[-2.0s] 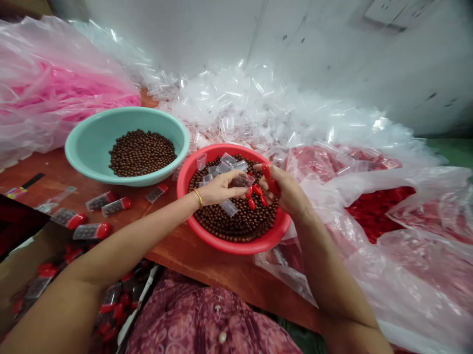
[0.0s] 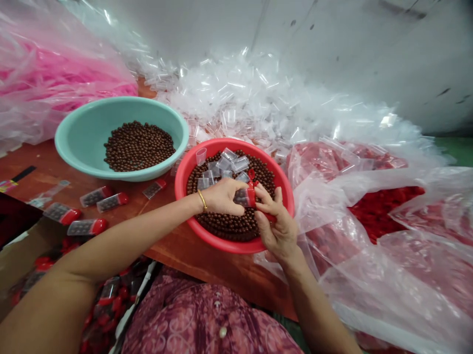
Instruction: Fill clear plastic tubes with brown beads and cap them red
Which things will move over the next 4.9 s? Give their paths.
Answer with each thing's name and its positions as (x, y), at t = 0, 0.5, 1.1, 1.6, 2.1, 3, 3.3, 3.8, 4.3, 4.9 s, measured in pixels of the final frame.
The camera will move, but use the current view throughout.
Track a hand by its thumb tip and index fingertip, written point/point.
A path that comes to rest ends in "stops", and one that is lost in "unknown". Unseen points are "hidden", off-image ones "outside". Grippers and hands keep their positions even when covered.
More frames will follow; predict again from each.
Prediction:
clear plastic tube: hidden hidden hidden hidden hidden (256, 189) (252, 190) (247, 180) (241, 179) (247, 181)
red cap: hidden hidden hidden hidden hidden (276, 161) (269, 165) (266, 174) stops
left hand: (241, 209)/(242, 205) (243, 215)/(241, 209) (236, 199)/(234, 191) (110, 233)/(111, 224) (232, 206)/(217, 202) (261, 202)/(260, 190) (259, 203)/(256, 192) (258, 189)/(251, 188) (249, 185)/(246, 184) (253, 195)/(252, 184)
right hand: (257, 214)/(253, 208) (273, 179)/(258, 173) (263, 160)/(232, 164) (221, 203)/(230, 203) (252, 187)/(253, 183) (274, 168)/(269, 156) (269, 172)/(263, 165) (263, 181)/(264, 175) (267, 184)/(261, 179) (266, 180)/(258, 170)

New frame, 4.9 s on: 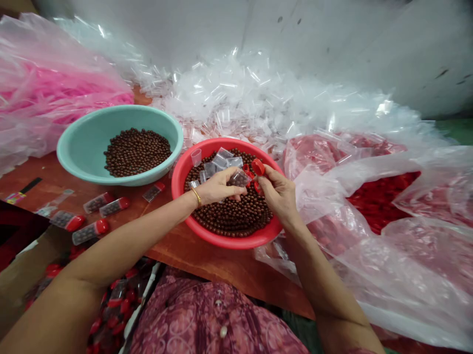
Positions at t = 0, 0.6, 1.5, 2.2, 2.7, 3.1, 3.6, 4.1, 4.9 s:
clear plastic tube: (239, 178) (235, 176) (239, 186) (237, 184) (239, 187) (238, 183) (236, 186) (235, 185) (237, 190)
red cap: (258, 167) (256, 169) (257, 182) (253, 172) (249, 184) (252, 175) (244, 182) (243, 183) (246, 189)
left hand: (247, 191)/(245, 181) (240, 188)/(241, 183) (231, 195)/(242, 191) (240, 187)/(244, 187) (233, 198)/(242, 194) (239, 195)/(244, 188) (237, 198)/(243, 191) (236, 199)/(241, 193) (237, 203)/(238, 201)
right hand: (258, 176)/(250, 167) (257, 178)/(250, 169) (242, 192)/(252, 187) (256, 176)/(245, 168) (240, 196)/(243, 188) (253, 179)/(244, 171) (247, 187)/(236, 173) (244, 197)/(236, 172) (263, 171)/(243, 175)

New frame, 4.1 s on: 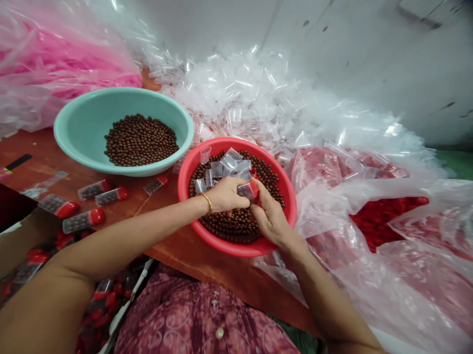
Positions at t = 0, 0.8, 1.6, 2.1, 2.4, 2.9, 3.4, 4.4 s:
clear plastic tube: (245, 190) (247, 196) (204, 199) hidden hidden hidden hidden hidden
red cap: (253, 189) (256, 196) (218, 197) hidden hidden hidden hidden hidden
clear plastic tube: hidden hidden hidden hidden hidden (230, 200) (252, 187) (247, 179)
red cap: hidden hidden hidden hidden (255, 178) (261, 181) (263, 178) (271, 169)
left hand: (245, 205)/(250, 199) (245, 209)/(246, 207) (215, 209)/(211, 203) unknown
right hand: (253, 203)/(247, 176) (280, 180)/(254, 180) (275, 163)/(253, 164) (248, 186)/(252, 183) (254, 187)/(256, 178) (264, 183)/(260, 182) unknown

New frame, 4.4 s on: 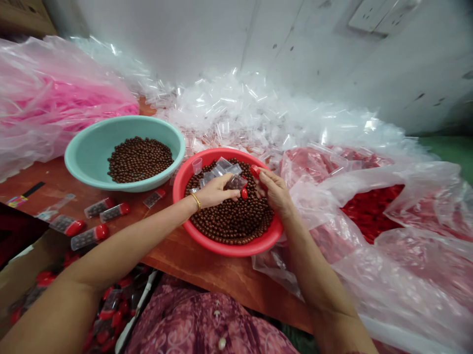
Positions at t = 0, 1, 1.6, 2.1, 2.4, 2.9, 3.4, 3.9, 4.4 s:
clear plastic tube: (236, 183) (244, 205) (232, 201) hidden hidden hidden hidden hidden hidden
red cap: (256, 172) (256, 204) (243, 199) hidden hidden hidden hidden hidden hidden
clear plastic tube: hidden hidden hidden hidden hidden (216, 194) (222, 193) (231, 191) (243, 188)
red cap: hidden hidden hidden hidden (247, 185) (253, 176) (253, 175) (254, 173) hidden
left hand: (241, 192)/(241, 186) (248, 218)/(241, 211) (238, 211)/(229, 205) unknown
right hand: (258, 173)/(249, 171) (263, 171)/(240, 185) (259, 161)/(243, 166) (242, 188)/(242, 177) (251, 187)/(250, 184) (254, 181)/(251, 174) stops

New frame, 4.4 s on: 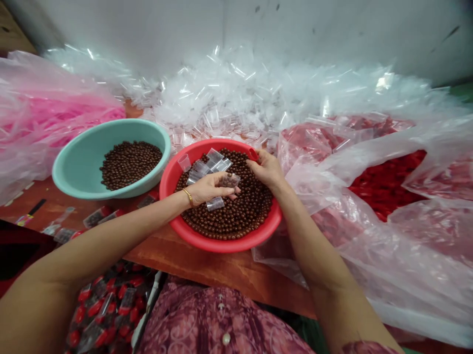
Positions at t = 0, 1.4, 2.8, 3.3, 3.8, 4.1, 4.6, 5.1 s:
clear plastic tube: (229, 181) (224, 184) (199, 209) hidden hidden hidden hidden hidden
red cap: hidden (229, 177) (211, 205) hidden hidden hidden hidden hidden
handful of red caps: hidden hidden hidden hidden hidden (403, 170) (247, 159) (235, 178)
left hand: (238, 191)/(237, 182) (228, 197)/(229, 187) (206, 217)/(209, 212) unknown

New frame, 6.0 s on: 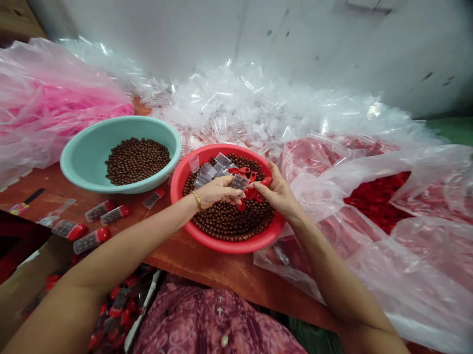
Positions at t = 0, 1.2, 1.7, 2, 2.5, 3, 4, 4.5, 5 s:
clear plastic tube: (239, 182) (237, 193) (236, 180) (236, 183) (229, 179) (235, 183) (239, 186) (234, 187) (230, 189)
red cap: (266, 182) (261, 194) (263, 189) hidden hidden hidden hidden hidden hidden
red cap: hidden hidden hidden hidden (244, 212) (262, 170) (247, 179) (242, 181) (236, 187)
left hand: (243, 194)/(244, 188) (232, 203)/(238, 197) (234, 193)/(240, 187) (236, 194)/(243, 188) (226, 171)/(238, 176) (231, 197)/(240, 189) (239, 196)/(242, 193) (242, 197)/(241, 192) (236, 202)/(234, 197)
right hand: (252, 184)/(258, 161) (241, 202)/(244, 194) (262, 171)/(255, 181) (259, 179)/(262, 179) (249, 215)/(251, 215) (248, 175)/(249, 181) (248, 186)/(248, 180) (251, 191)/(239, 176) (248, 203)/(231, 183)

